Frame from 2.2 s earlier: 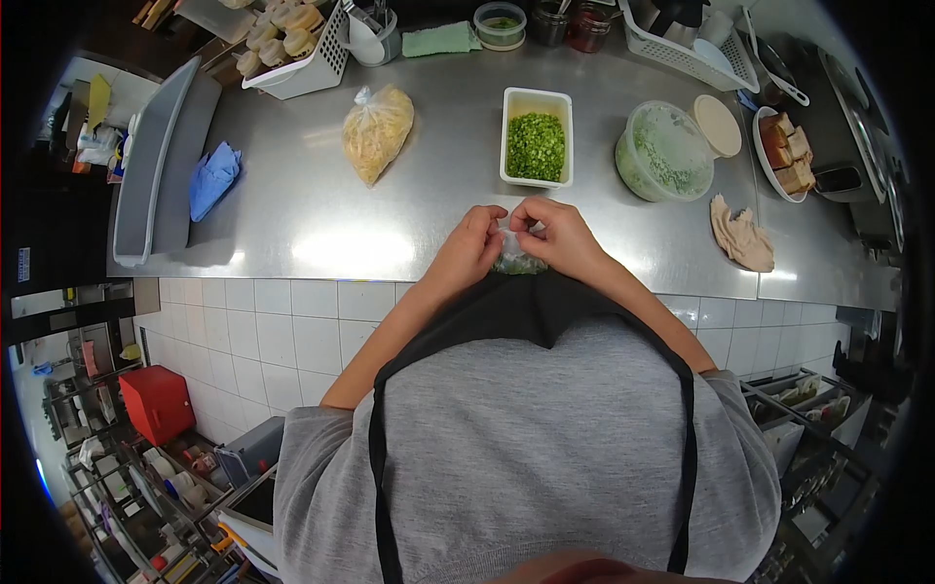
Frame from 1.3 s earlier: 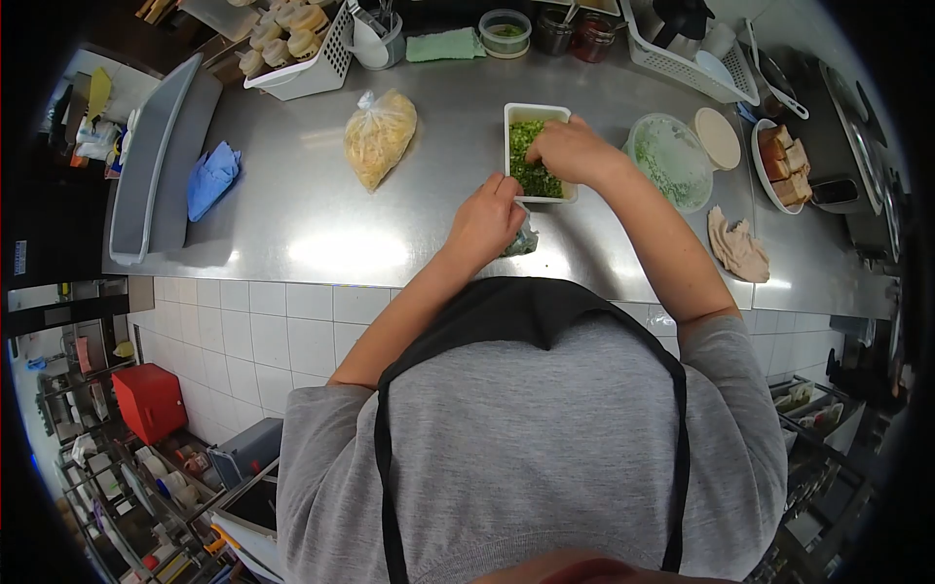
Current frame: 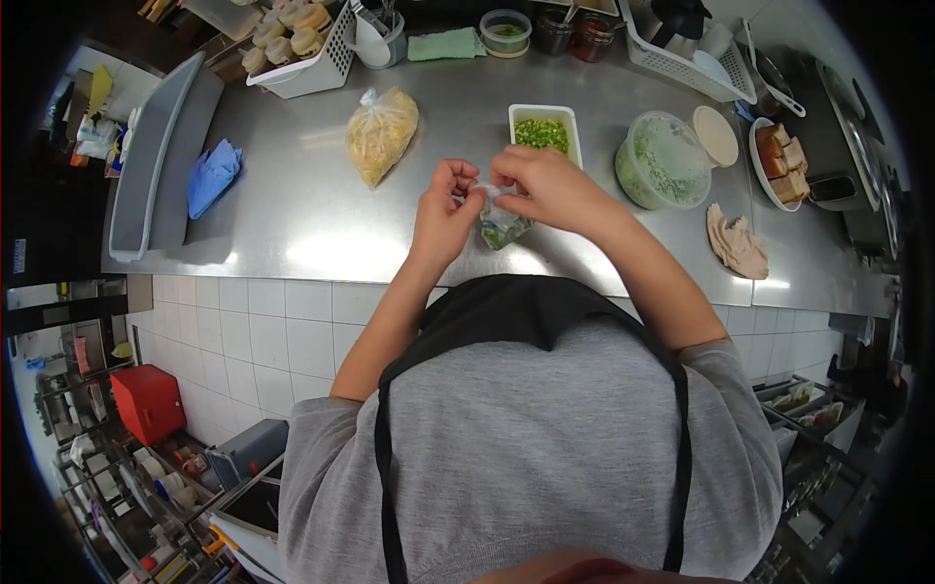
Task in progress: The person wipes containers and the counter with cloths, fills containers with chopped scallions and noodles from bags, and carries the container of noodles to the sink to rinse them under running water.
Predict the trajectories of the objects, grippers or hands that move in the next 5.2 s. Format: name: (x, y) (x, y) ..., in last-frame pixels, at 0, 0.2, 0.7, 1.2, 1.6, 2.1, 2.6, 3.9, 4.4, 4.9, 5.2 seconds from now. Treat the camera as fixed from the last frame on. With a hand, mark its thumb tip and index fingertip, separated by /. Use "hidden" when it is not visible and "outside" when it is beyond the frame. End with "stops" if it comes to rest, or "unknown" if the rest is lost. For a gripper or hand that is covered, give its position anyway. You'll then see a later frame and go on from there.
small clear plastic scallion bag: (503, 222) (491, 229) (492, 207) (418, 189) (414, 156) (422, 194) (462, 235) (485, 246) stops
left hand: (482, 190)/(473, 172) (479, 189)/(473, 177) (466, 192)/(469, 179) (376, 147)/(370, 129) (351, 139)/(339, 142) (364, 181)/(360, 187) (454, 237)/(433, 210) (452, 244)/(440, 204) (478, 271)/(475, 252) (452, 298)/(438, 250) (450, 294)/(455, 255)
right hand: (505, 205)/(508, 186) (499, 201)/(502, 190) (505, 182)/(503, 166) (432, 140)/(454, 121) (421, 135)/(462, 116) (471, 187)/(476, 138) (466, 247)/(454, 231) (526, 227)/(517, 227) (534, 239)/(537, 206) (551, 250)/(525, 230) (538, 257)/(525, 243)

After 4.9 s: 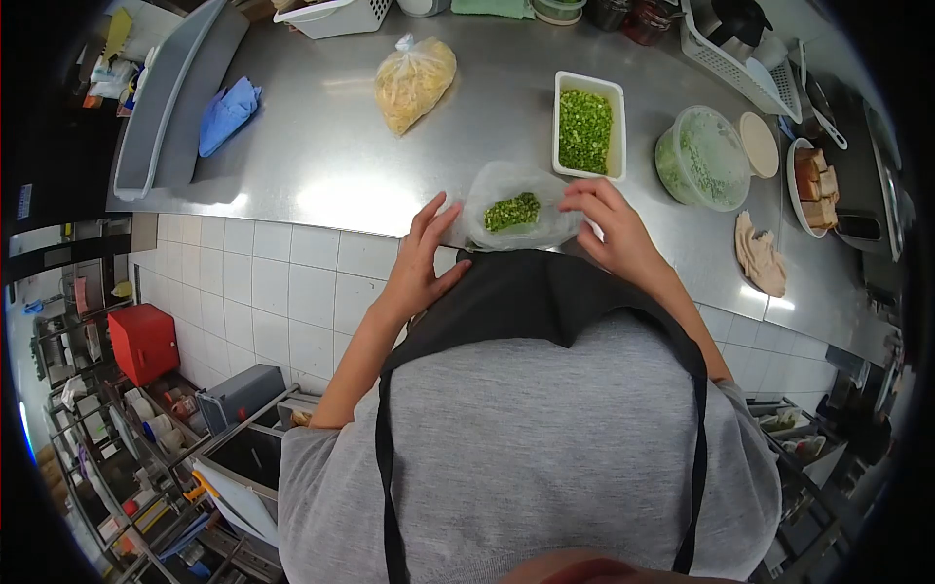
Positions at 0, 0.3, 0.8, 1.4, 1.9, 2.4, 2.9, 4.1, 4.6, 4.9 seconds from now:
small clear plastic scallion bag: (513, 209) (513, 214) (559, 148) (601, 113) (599, 108) (603, 99) (600, 97) (596, 98) (595, 104) (590, 110)
left hand: (471, 262)/(464, 209) (467, 257)/(479, 217) (528, 174)/(523, 133) (624, 74)/(605, 59) (613, 53)/(595, 44) (622, 54)/(598, 48) (614, 48)/(592, 41) (605, 48)/(591, 47) (609, 66)/(600, 59) (613, 75)/(602, 71)
right hand: (584, 227)/(561, 202) (567, 233)/(556, 215) (589, 222)/(641, 128) (628, 127)/(630, 126) (626, 131)/(638, 117) (607, 140)/(631, 127) (625, 138)/(638, 117) (628, 130)/(631, 106) (631, 130)/(638, 118) (629, 139)/(640, 126)

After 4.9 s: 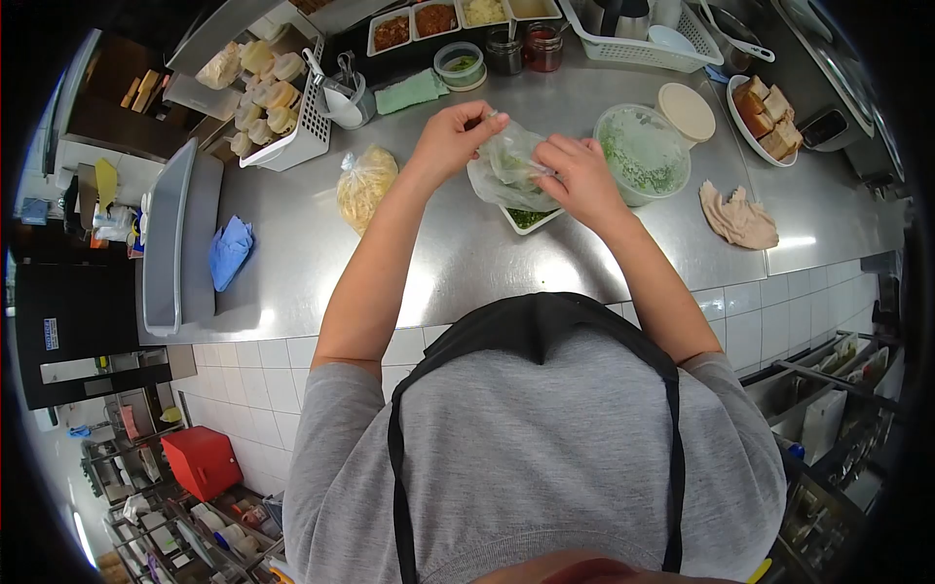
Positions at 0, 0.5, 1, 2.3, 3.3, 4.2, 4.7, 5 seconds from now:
small clear plastic scallion bag: (508, 165) (506, 150) (423, 153) (443, 162) (506, 174) (510, 168) (529, 177) (517, 194)
white rectangular container of scallions: (529, 212) (529, 212) (529, 212) (503, 178) (337, 20) (352, 46) stops
left hand: (505, 130)/(498, 128) (486, 133)/(482, 111) (385, 163)/(400, 154) (510, 242)/(515, 228) (323, 35)/(321, 28) (326, 59)/(331, 53) (512, 185)/(520, 132) (486, 218)/(504, 193)
right hand: (543, 179)/(545, 164) (538, 156)/(548, 123) (561, 176)/(557, 169) (542, 217)/(538, 225) (542, 194)/(540, 171) (538, 189)/(538, 171) (680, 146)/(686, 154) (683, 154)/(677, 164)

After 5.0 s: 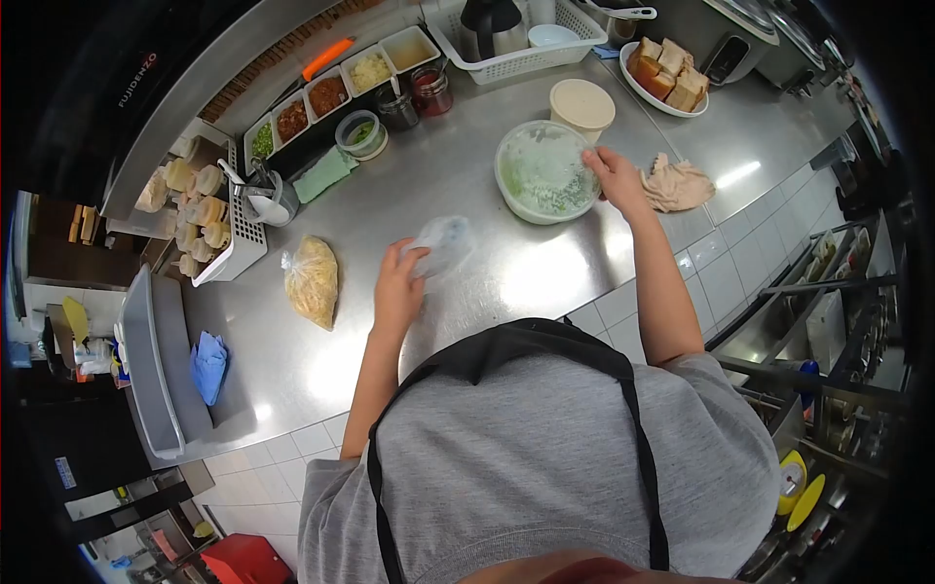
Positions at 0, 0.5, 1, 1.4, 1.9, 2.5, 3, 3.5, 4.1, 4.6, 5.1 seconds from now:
small clear plastic scallion bag: (441, 247) (531, 256) (544, 206) (447, 216) (335, 285) (280, 431) (329, 364) (394, 309) (472, 257) (493, 234) (493, 234)
clear plastic bag of yellow noodles: (311, 282) (311, 282) (311, 282) (311, 282) (311, 282) (311, 282) (311, 282) (311, 282) (311, 282) (318, 278) (422, 302)
round clear lidded tub of greens: (546, 172) (557, 177) (547, 147) (570, 92) stops
small round tub with beige lid: (581, 108) (585, 102) (560, 106) (585, 52) stops
beige cloth: (676, 185) (676, 185) (676, 185) (676, 185) (570, 169) (431, 232) (432, 255) (475, 207) (472, 214) (521, 212) (519, 208)
left hand: (421, 278)/(429, 250) (503, 287)/(541, 244) (510, 219)/(528, 171) (426, 253)/(416, 209) (344, 313)/(311, 287) (298, 441)/(267, 440) (341, 378)/(307, 365) (380, 323)/(366, 302) (459, 264)/(465, 250) (304, 269)/(288, 261) (396, 267)/(381, 260)
right hand: (586, 151)/(586, 161) (582, 117)/(600, 87) (562, 141)/(575, 96) (638, 117)/(661, 89) (567, 194)/(553, 179) (439, 239)/(423, 230) (417, 236)/(395, 234) (432, 301)/(410, 285) (498, 205)/(482, 191) (536, 206)/(516, 184) (388, 275)/(376, 262)

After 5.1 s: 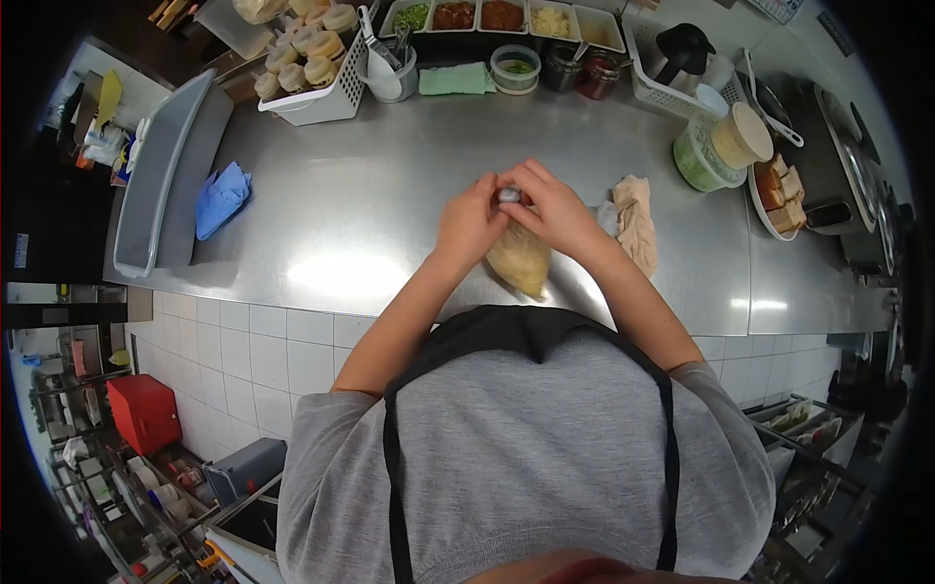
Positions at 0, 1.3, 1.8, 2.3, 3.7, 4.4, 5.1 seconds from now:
clear plastic bag of yellow noodles: (517, 251) (529, 261) (537, 259) (532, 245) (546, 234) (529, 214) (528, 209)
left hand: (509, 204)/(498, 189) (524, 212)/(514, 218) (550, 227)/(544, 215) (540, 210)/(527, 189) (536, 193)/(535, 189) (489, 160)/(487, 153) (405, 178)/(400, 173)
right hand: (508, 207)/(505, 188) (536, 221)/(539, 213) (552, 198)/(545, 187) (549, 195)/(552, 180) (571, 201)/(561, 184) (627, 166)/(632, 131) (608, 48)/(602, 36)

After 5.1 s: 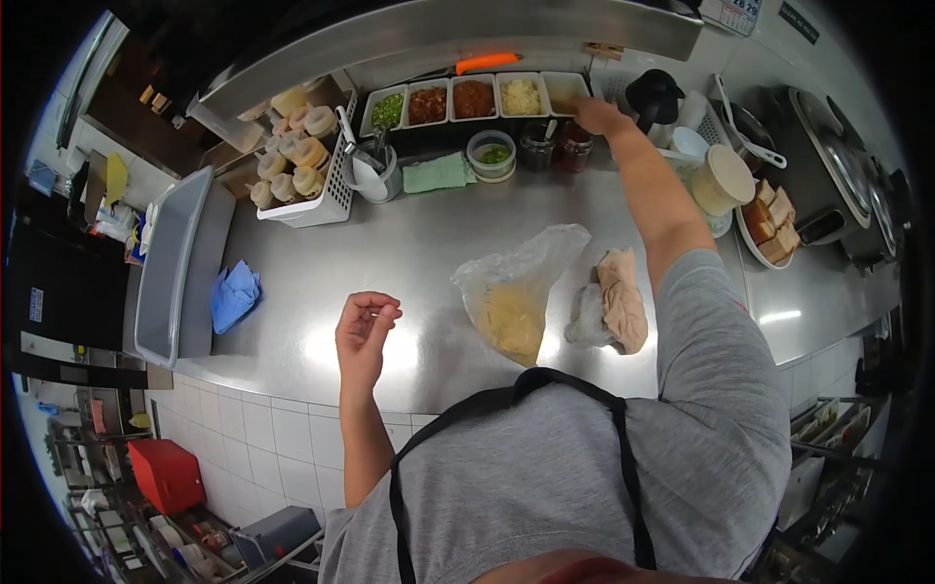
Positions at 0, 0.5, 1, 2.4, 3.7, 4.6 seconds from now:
clear plastic bag of yellow noodles: (513, 307) (513, 307) (513, 307) (478, 214) (543, 245) (551, 257)
white rectangular noodle container: (565, 93) (564, 133) (557, 241) stops
left hand: (391, 307)/(387, 301) (416, 305)/(412, 297) (434, 336)/(427, 319) (492, 222)/(464, 187) (524, 275)/(507, 204) (474, 244)/(469, 246)
right hand: (578, 115)/(571, 103) (587, 170)/(578, 158) (575, 301)/(571, 242) (564, 227)/(551, 196) (589, 243)/(593, 226) (638, 215)/(643, 213)

